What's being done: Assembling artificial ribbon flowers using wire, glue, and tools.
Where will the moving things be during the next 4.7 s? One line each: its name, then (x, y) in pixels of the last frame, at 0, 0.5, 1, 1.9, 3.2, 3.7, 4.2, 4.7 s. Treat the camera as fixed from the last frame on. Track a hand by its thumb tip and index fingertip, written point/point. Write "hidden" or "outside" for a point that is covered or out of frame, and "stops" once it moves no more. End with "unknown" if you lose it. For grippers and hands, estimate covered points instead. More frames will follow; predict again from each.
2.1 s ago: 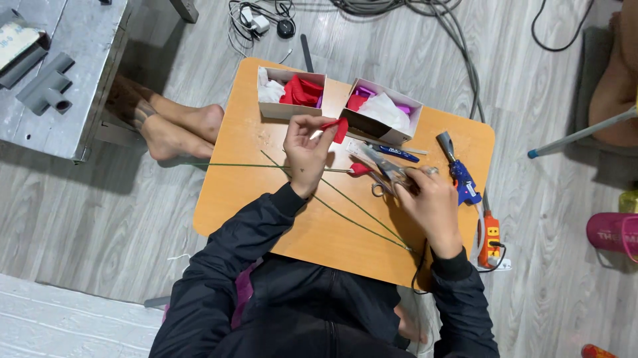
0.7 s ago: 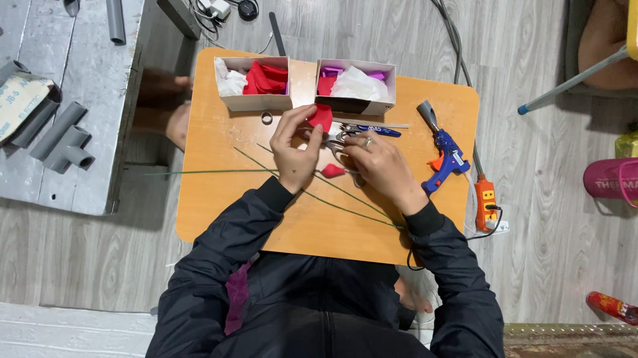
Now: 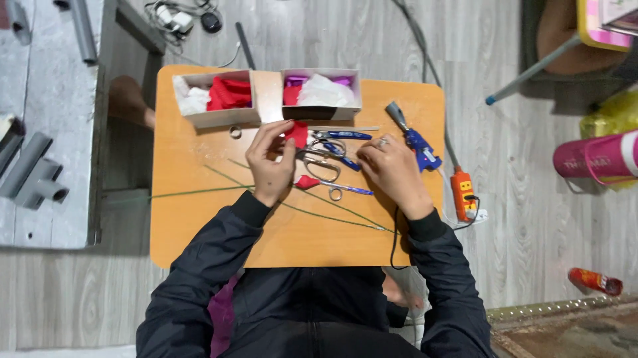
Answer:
red ribbon petal: (297, 134) (299, 136) (296, 133) (318, 151) (315, 141) (335, 164) stops
small clear plastic ruler: hidden hidden (374, 150) (341, 165) (360, 164) (360, 171) (360, 177) (360, 177)
left hand: (292, 139)/(292, 123) (293, 140)/(292, 127) (293, 139)/(291, 124) (308, 146)/(309, 138) (312, 146)/(309, 127) (323, 165)/(329, 155) stops
right hand: (361, 157)/(362, 150) (363, 173)/(357, 156) (389, 151)/(388, 138) (339, 181)/(339, 176) (357, 153)/(357, 141) (346, 164)/(344, 157) (425, 138)/(439, 122) (637, 92)/(619, 87)

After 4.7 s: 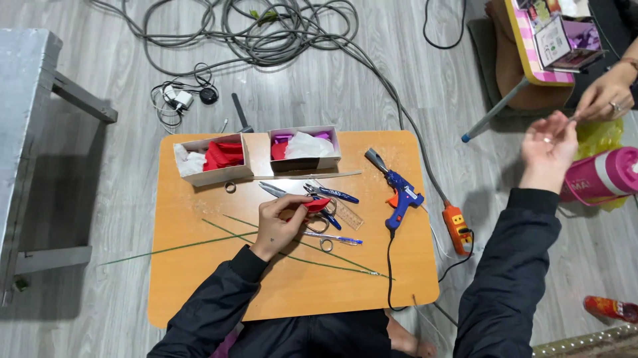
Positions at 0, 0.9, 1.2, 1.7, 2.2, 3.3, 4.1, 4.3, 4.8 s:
red ribbon petal: (316, 206) (297, 190) (299, 191) (302, 195) (311, 206) stops
small white paper piece: (575, 118) (331, 189) (328, 188) (336, 183) stops
left hand: (305, 204)/(310, 200) (286, 192)/(290, 185) (286, 192)/(291, 186) (290, 196)/(294, 189) (300, 206)/(307, 201) (300, 214)/(306, 194) (301, 204)/(304, 198) (303, 205)/(306, 199) (306, 207)/(308, 200)
right hand: (580, 122)/(565, 119) (349, 187)/(346, 181) (341, 184)/(338, 179) (324, 201)/(325, 183) (323, 203)/(319, 198) (329, 205)/(325, 201) (319, 209)/(316, 195) (319, 207)/(316, 198) (321, 203)/(317, 199)

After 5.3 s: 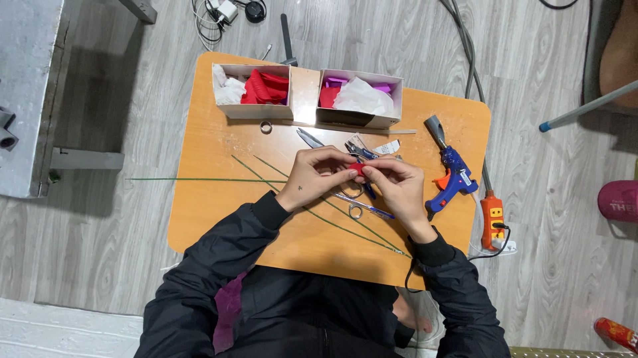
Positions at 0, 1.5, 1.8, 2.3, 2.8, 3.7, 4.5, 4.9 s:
left hand: (352, 172)/(354, 162) (354, 170)/(356, 164) (353, 168)/(356, 162) (346, 157)/(347, 152) (352, 168)/(353, 162) stops

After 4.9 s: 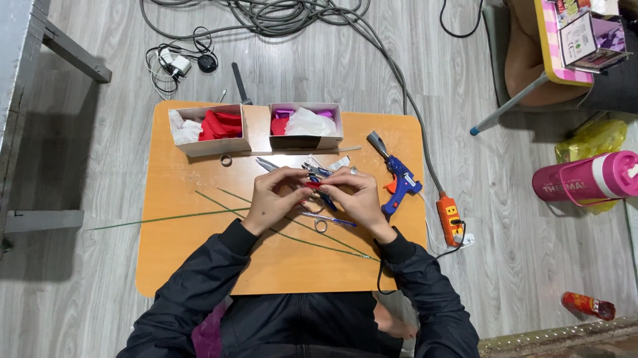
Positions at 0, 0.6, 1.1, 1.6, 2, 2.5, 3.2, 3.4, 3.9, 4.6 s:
red ribbon petal: (313, 185) (318, 187) (315, 188) (314, 191) (317, 199) (319, 195) (320, 192) stops
left hand: (308, 188)/(308, 174) (309, 189)/(310, 186) (312, 191)/(313, 186) (312, 196)/(312, 192) (312, 203)/(308, 198) (317, 200)/(314, 195) (315, 191)/(313, 186) (316, 192)/(316, 189) (313, 188)/(313, 187) (313, 187)/(313, 184)
right hand: (325, 189)/(322, 182) (320, 193)/(318, 182) (322, 192)/(318, 186) (321, 195)/(318, 189) (318, 204)/(317, 197) (326, 192)/(325, 189) (328, 188)/(326, 185) (327, 189)/(325, 185) (323, 193)/(320, 184) (326, 190)/(323, 189)

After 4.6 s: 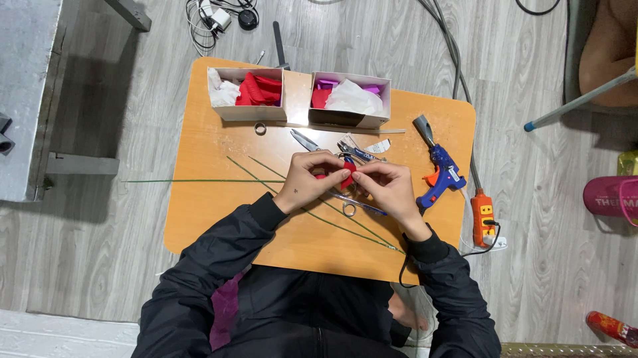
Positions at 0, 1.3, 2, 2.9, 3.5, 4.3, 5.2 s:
red ribbon petal: (348, 174) (337, 166) (337, 169) (340, 171) (341, 169) stops
small white paper piece: (379, 146) (379, 149) (377, 152) (388, 155) (376, 160) (360, 177) (369, 175)
left hand: (345, 172)/(345, 168) (334, 163)/(335, 160) (335, 167)/(335, 163) (337, 169)/(337, 166) stops
right hand: (357, 176)/(354, 174) (386, 158)/(384, 150) (378, 158)/(381, 155) (389, 145)/(392, 143) (371, 166)/(373, 147) (360, 184)/(363, 178) (370, 177)/(372, 171)

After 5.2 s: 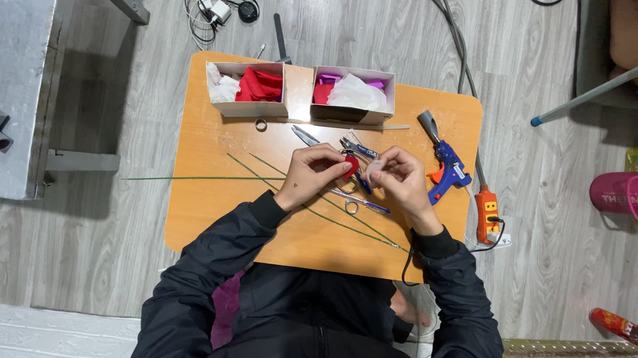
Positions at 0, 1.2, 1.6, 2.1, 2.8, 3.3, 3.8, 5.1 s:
red ribbon petal: (350, 165) (350, 179) (353, 183) (351, 180) (353, 168) (354, 167) (354, 166) (350, 170)
small white paper piece: (374, 170) (354, 184) (355, 184) (354, 182) (353, 166) (354, 165) (355, 164) (350, 169)
left hand: (346, 167)/(346, 164) (349, 185)/(351, 178) (351, 187)/(352, 174) (349, 180)/(349, 163) (347, 173)/(351, 166) (348, 172)/(351, 165) (347, 170)/(352, 164) (345, 165)/(349, 160)
right hand: (374, 172)/(377, 166) (359, 186)/(360, 182) (359, 186)/(354, 176) (360, 185)/(361, 184) (359, 173)/(359, 166) (358, 175)/(357, 167) (358, 175)/(356, 168) (355, 180)/(353, 167)

